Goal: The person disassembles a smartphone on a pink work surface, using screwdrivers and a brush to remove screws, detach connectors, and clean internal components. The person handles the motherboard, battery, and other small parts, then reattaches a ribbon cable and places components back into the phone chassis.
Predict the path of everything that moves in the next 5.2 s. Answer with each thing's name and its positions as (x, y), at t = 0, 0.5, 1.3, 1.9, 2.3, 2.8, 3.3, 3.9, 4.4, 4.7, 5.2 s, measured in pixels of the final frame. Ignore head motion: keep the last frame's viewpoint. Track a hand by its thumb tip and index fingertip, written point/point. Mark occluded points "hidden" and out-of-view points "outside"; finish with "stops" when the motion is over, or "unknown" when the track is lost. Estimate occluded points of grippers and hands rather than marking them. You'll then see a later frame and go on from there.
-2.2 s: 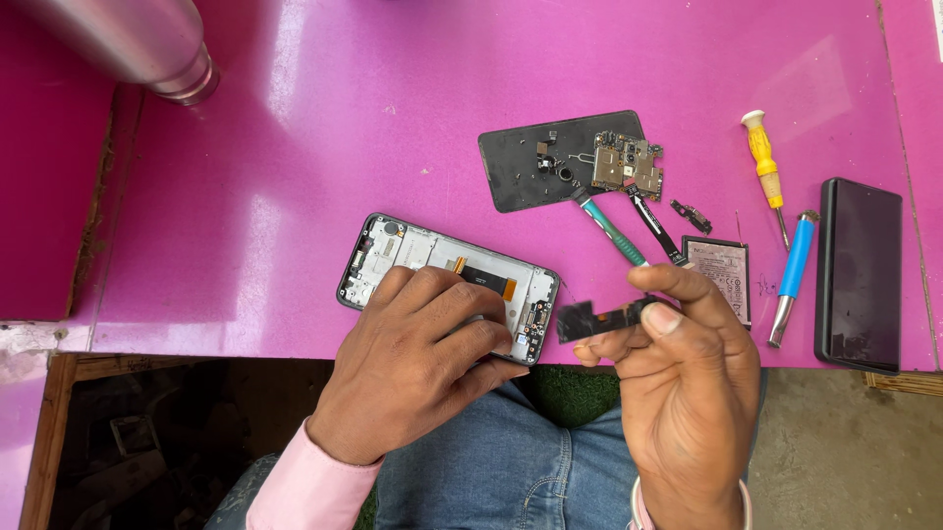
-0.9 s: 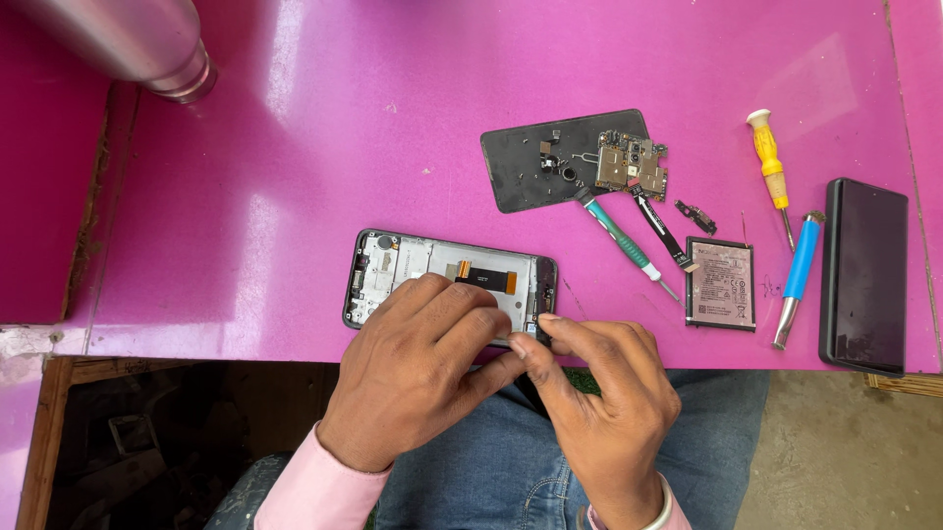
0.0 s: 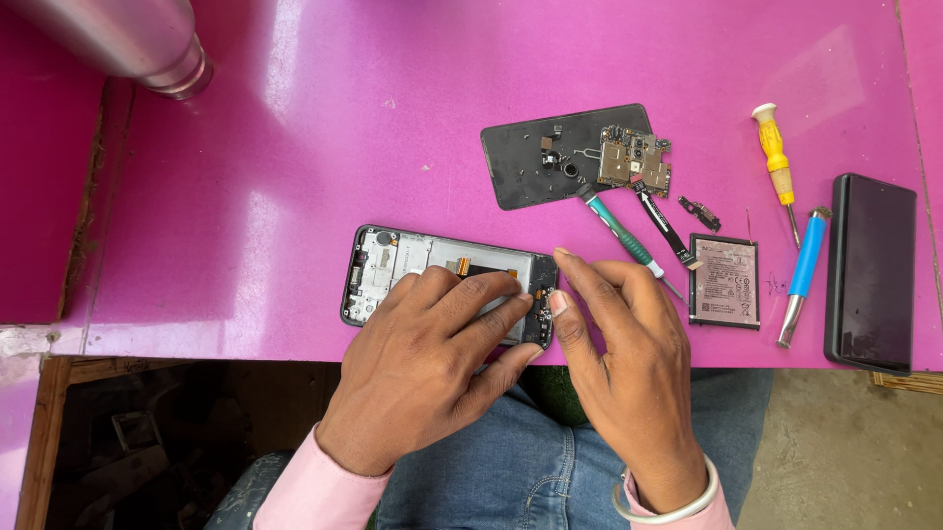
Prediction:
open smartphone chassis: (449, 284) (449, 283) (448, 280) (449, 281) (446, 272) (479, 234) (489, 231) stops
black plastic speaker module: (539, 287) (536, 287) (533, 288) (533, 289) (529, 297) (530, 289) (532, 268) (522, 286) (522, 295) (519, 300) (517, 307)
left hand: (533, 358)/(522, 297) (533, 356)/(525, 297) (523, 351)/(510, 302) (517, 353)/(514, 305) (511, 341)/(503, 306) (528, 340)/(476, 293) (519, 342)/(487, 310) (516, 342)/(493, 311) (519, 343)/(495, 314) (519, 344)/(496, 313) (522, 344)/(493, 300)
right hand: (554, 301)/(561, 253) (550, 290)/(556, 250) (569, 289)/(573, 251) (557, 280)/(552, 237) (549, 288)/(545, 248) (578, 290)/(575, 273) (585, 277)/(575, 269) (569, 285)/(563, 274) (566, 295)/(550, 269) (558, 303)/(533, 277) (560, 307)/(540, 283)

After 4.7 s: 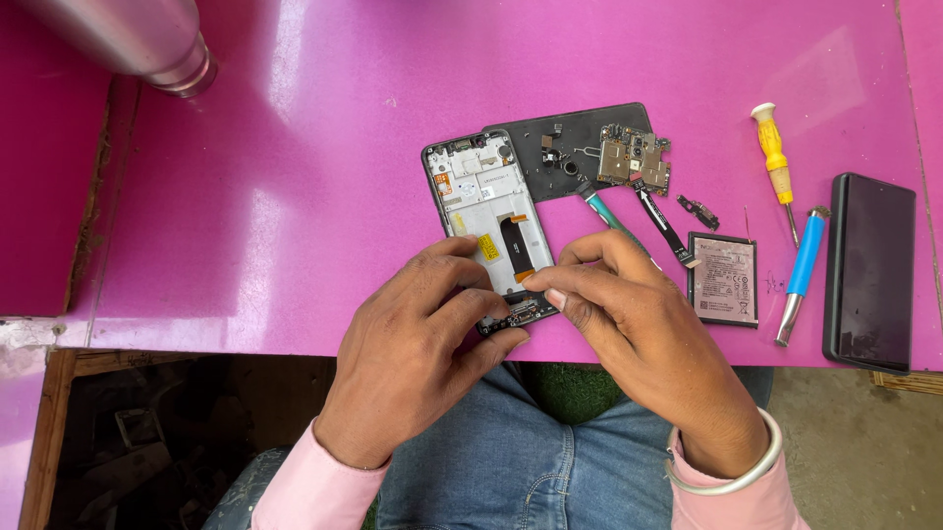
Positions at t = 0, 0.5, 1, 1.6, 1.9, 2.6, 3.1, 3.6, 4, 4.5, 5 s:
open smartphone chassis: (492, 231) (490, 231) (490, 231) (494, 231) (494, 230) (482, 232) (483, 231) (482, 232) (480, 251) (474, 249) (470, 250)
black plastic speaker module: (519, 297) (516, 305) (516, 304) (512, 307) (509, 307) (537, 287) (533, 291) (535, 289) (544, 299) (554, 264) (551, 264)
left hand: (518, 341)/(495, 310) (521, 341)/(492, 298) (521, 345)/(494, 314) (513, 360)/(487, 285) (506, 363)/(485, 282) (536, 381)/(510, 303) (531, 371)/(506, 303) (536, 370)/(513, 301) (515, 375)/(503, 301) (508, 379)/(498, 304) (514, 376)/(499, 310)
right hand: (557, 300)/(532, 275) (559, 304)/(540, 281) (564, 326)/(542, 292) (523, 375)/(500, 318) (519, 386)/(501, 323) (567, 354)/(539, 298) (550, 375)/(530, 322) (554, 361)/(539, 305) (514, 366)/(569, 285) (549, 344)/(613, 247) (568, 339)/(609, 275)

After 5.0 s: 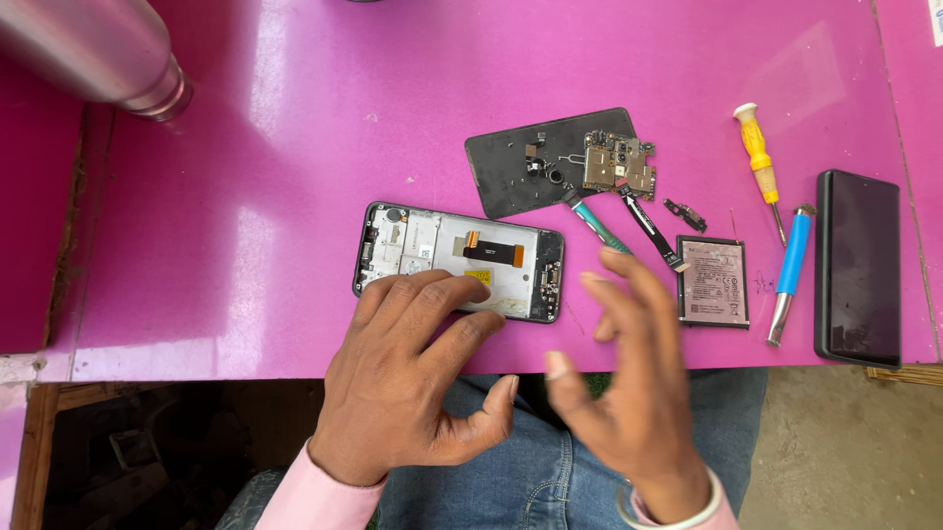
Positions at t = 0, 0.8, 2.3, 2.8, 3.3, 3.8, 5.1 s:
open smartphone chassis: (460, 262) (458, 264) (461, 283) (461, 283) (454, 290) stops
black plastic speaker module: (542, 274) (542, 274) (539, 309) stops
black ribbon cable with white arrow: (653, 231) (651, 231) (483, 305) (483, 315) (493, 316) stops
left hand: (510, 387)/(492, 321) (513, 384)/(493, 327) (500, 325)/(459, 313) (503, 330)/(475, 326) (516, 328)/(485, 340) (520, 329)/(480, 347) (521, 327)/(489, 331)
right hand: (563, 346)/(601, 280) (661, 279)/(692, 247) (527, 354)/(542, 313) (518, 365)/(561, 289) (517, 391)/(558, 324) (516, 389)/(542, 326) (514, 390)/(540, 328)

